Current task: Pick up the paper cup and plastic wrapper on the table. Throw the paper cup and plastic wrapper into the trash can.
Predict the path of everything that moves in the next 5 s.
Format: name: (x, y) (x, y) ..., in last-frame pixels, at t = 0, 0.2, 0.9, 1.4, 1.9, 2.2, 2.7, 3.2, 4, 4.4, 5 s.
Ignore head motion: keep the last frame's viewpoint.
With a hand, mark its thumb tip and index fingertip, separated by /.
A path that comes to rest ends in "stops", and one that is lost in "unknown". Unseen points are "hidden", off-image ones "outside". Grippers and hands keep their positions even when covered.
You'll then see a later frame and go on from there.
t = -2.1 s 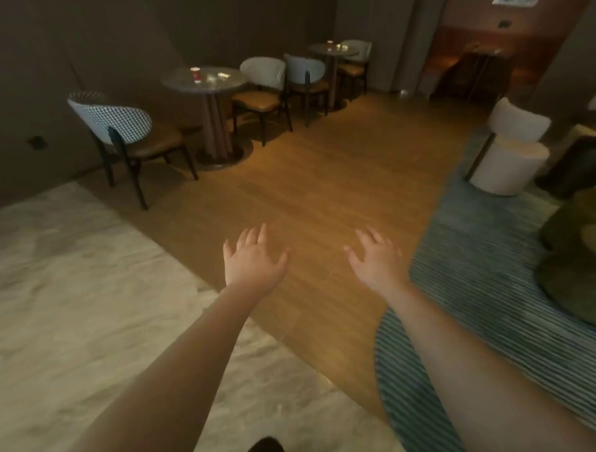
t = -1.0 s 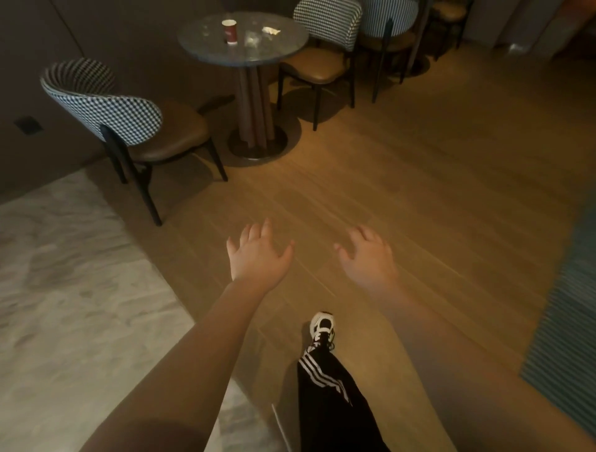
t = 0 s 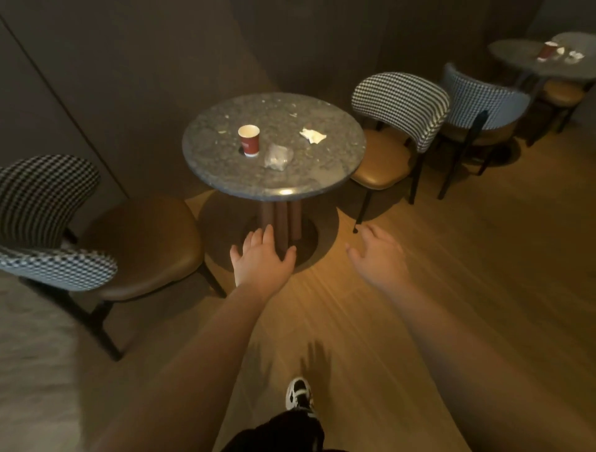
red paper cup: (250, 140) (250, 140) (250, 140) (249, 139) (245, 133) (263, 124) (269, 123) (280, 114) (405, 166) (480, 279) outside
clear plastic wrapper and white tissue: (277, 157) (277, 157) (277, 157) (277, 157) (281, 163) (308, 126) (305, 137) (323, 122) (435, 211) (470, 360) outside
left hand: (291, 245)/(269, 222) (287, 184)/(265, 168) (263, 131)/(240, 126) (263, 138)/(237, 133) (258, 131)/(240, 128) (274, 124)/(257, 120) (279, 123)/(262, 116) (290, 115)/(275, 108) (403, 173)/(406, 157) (463, 284)/(487, 269) outside
right hand: (347, 241)/(359, 223) (333, 186)/(343, 175) (289, 133)/(289, 128) (276, 143)/(272, 136) (287, 165)/(278, 159) (310, 127)/(309, 120) (301, 142)/(303, 129) (325, 121)/(323, 121) (430, 213)/(438, 214) (458, 360)/(475, 366) outside

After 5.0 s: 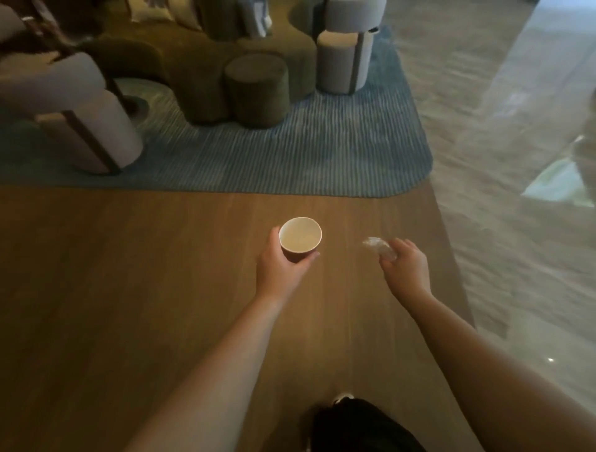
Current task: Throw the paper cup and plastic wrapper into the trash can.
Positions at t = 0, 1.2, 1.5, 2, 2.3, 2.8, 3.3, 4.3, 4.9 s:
red paper cup: (300, 239) (407, 61) (425, 37) (433, 10) outside outside outside (374, 1) hidden
clear plastic wrapper and white tissue: (379, 246) (456, 68) (469, 42) (470, 11) outside outside outside outside hidden
left hand: (320, 253)/(292, 233) (422, 53)/(409, 44) (440, 29)/(429, 21) (446, 1)/outside outside outside outside outside/(368, 4) outside
right hand: (385, 256)/(381, 255) (457, 69)/(454, 69) (469, 44)/(466, 44) (471, 12)/(468, 11) outside outside outside outside outside

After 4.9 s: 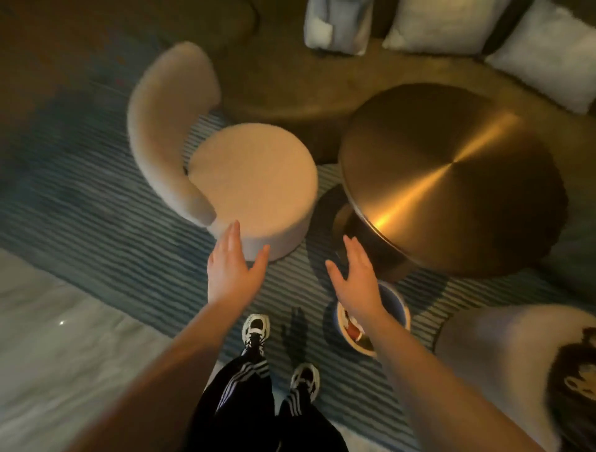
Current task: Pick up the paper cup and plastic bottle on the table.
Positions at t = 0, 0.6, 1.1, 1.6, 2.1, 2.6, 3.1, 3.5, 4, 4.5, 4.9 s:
left hand: (265, 243)/(235, 218) outside outside outside outside outside outside outside outside outside outside
right hand: (327, 259)/(345, 234) (63, 182)/(69, 154) outside outside outside outside outside outside outside outside outside

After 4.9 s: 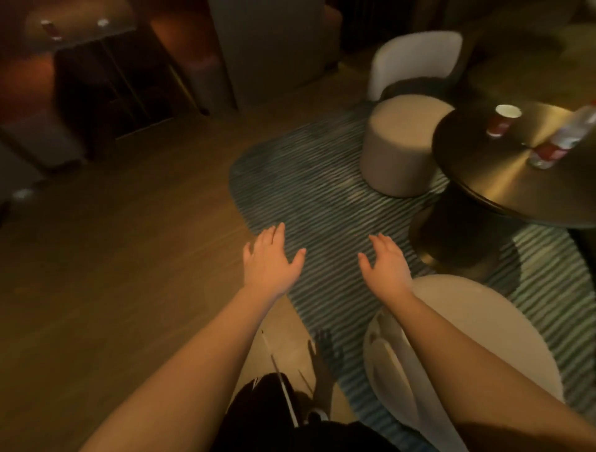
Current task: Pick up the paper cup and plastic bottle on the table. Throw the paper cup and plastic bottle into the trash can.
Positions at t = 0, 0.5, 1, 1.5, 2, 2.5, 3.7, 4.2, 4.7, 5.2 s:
red paper cup: (503, 120) (503, 120) (503, 120) (503, 120) (503, 120) (509, 115) (427, 286) outside outside hidden
plastic bottle with red cap: (562, 139) (562, 139) (562, 139) (562, 139) (562, 139) (564, 137) (330, 315) outside outside hidden
left hand: (302, 245)/(283, 220) (366, 143)/(358, 128) (414, 103)/(414, 92) (478, 97)/(480, 82) (514, 113)/(525, 89) (515, 111)/(524, 102) (409, 272)/(452, 297) outside outside unknown
right hand: (361, 252)/(372, 233) (406, 171)/(423, 165) (437, 137)/(457, 137) (496, 127)/(516, 132) (556, 110)/outside (563, 108)/(591, 117) (357, 283)/(331, 313) outside unknown

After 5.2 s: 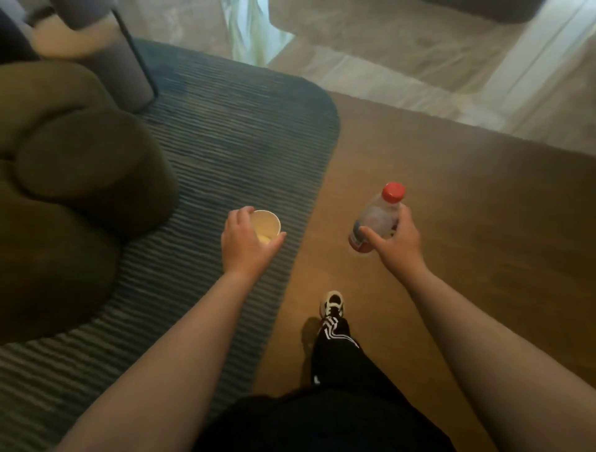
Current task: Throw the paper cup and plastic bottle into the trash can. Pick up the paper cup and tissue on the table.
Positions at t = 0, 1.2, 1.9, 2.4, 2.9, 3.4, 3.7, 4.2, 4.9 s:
red paper cup: (264, 226) outside outside outside outside outside outside hidden hidden
plastic bottle with red cap: (376, 219) outside outside outside outside outside outside outside hidden
left hand: (285, 232)/(252, 208) outside outside outside outside outside outside outside outside
right hand: (359, 227)/(384, 202) outside outside outside outside outside outside outside outside

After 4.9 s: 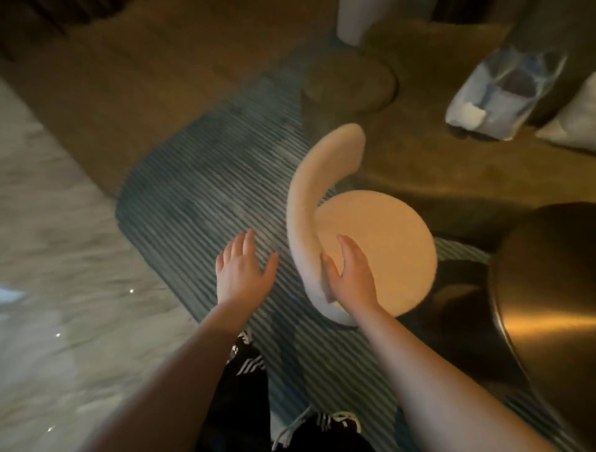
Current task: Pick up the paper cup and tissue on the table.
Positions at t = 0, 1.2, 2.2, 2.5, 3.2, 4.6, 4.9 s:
left hand: (275, 251)/(250, 227) (181, 10)/(167, 8) outside outside outside outside outside
right hand: (325, 254)/(337, 234) (229, 11)/(237, 10) outside outside outside outside outside

